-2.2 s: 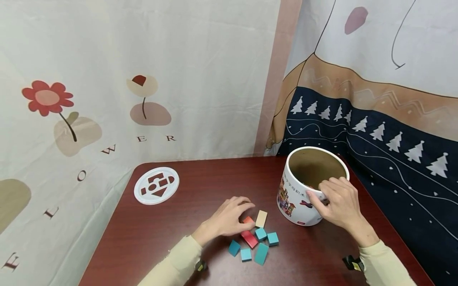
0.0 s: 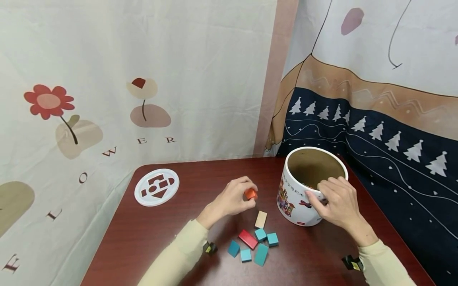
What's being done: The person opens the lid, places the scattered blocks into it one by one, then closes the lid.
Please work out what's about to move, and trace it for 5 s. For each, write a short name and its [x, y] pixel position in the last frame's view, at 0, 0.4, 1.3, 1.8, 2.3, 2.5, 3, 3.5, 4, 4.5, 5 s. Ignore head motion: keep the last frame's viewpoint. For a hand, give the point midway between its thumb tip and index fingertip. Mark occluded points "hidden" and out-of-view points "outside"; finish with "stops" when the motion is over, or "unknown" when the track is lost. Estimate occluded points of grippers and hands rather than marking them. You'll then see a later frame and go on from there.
small orange block: [250, 194] [261, 176] [302, 158] [312, 161] [313, 187] stops
left hand: [249, 197] [260, 178] [302, 161] [311, 163] [315, 158] [314, 158] [301, 157] [267, 162] [263, 193] [264, 215] [262, 219]

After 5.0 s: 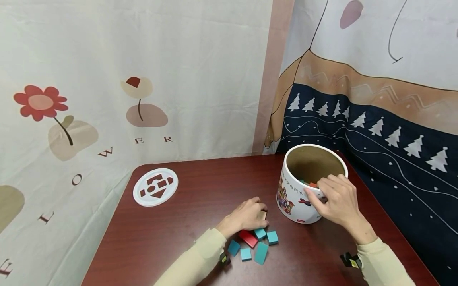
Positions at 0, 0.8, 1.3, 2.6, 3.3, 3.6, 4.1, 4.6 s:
beige rectangular wooden block: [264, 214] [261, 214] [260, 208] [271, 164] [295, 150] [308, 149] [314, 153] hidden
left hand: [261, 217] [258, 218] [256, 211] [270, 164] [296, 150] [309, 149] [315, 152] [317, 149]

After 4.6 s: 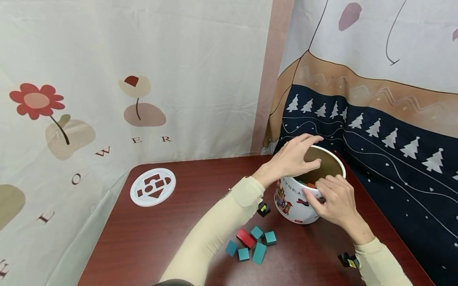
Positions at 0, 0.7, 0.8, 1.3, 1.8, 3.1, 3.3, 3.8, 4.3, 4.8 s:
teal cube block: [270, 238] [270, 238] [270, 238] [270, 238] [270, 238] [270, 238] [272, 238] [271, 236] [274, 226] [273, 207]
left hand: [315, 150] [306, 149] [302, 149] [275, 156] [263, 184] [268, 241] [268, 240] [268, 238] [271, 227] [270, 209]

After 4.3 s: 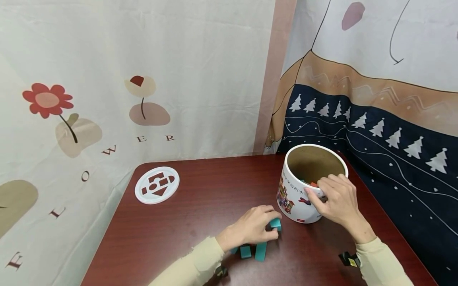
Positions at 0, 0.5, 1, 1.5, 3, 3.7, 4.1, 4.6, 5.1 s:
teal cube block: [276, 224] [275, 205] [277, 183] [287, 164] [304, 178] hidden hidden hidden hidden
left hand: [273, 225] [272, 207] [275, 185] [285, 165] [314, 153] [311, 153] [288, 158] [270, 180] [264, 218]

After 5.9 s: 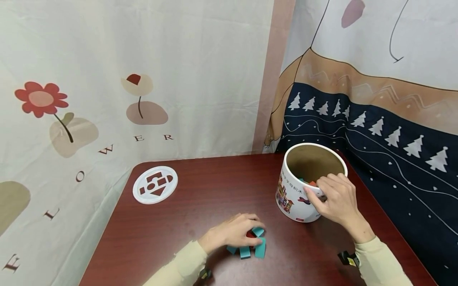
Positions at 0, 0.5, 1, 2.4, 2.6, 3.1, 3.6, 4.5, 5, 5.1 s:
teal cube block: [258, 231] [257, 231] [256, 230] [260, 183] [265, 170] [288, 156] [308, 155] hidden hidden hidden
left hand: [258, 236] [257, 236] [257, 236] [257, 186] [262, 174] [286, 159] [307, 157] [313, 163] [307, 160] [301, 159]

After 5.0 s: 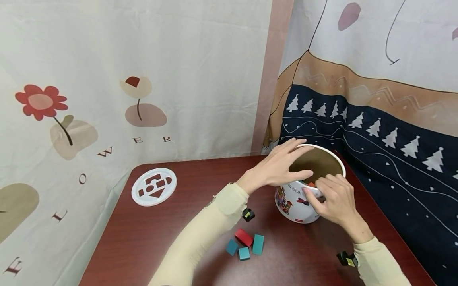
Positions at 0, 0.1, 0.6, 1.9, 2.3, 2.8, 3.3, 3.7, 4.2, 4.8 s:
teal rectangular block: [258, 244] [258, 244] [258, 244] [258, 244] [258, 244] [259, 241] [259, 240] [258, 228] [260, 200] [267, 172]
left hand: [306, 161] [299, 160] [264, 168] [261, 241] [258, 247] [257, 246] [258, 243] [257, 229] [258, 204] [266, 175]

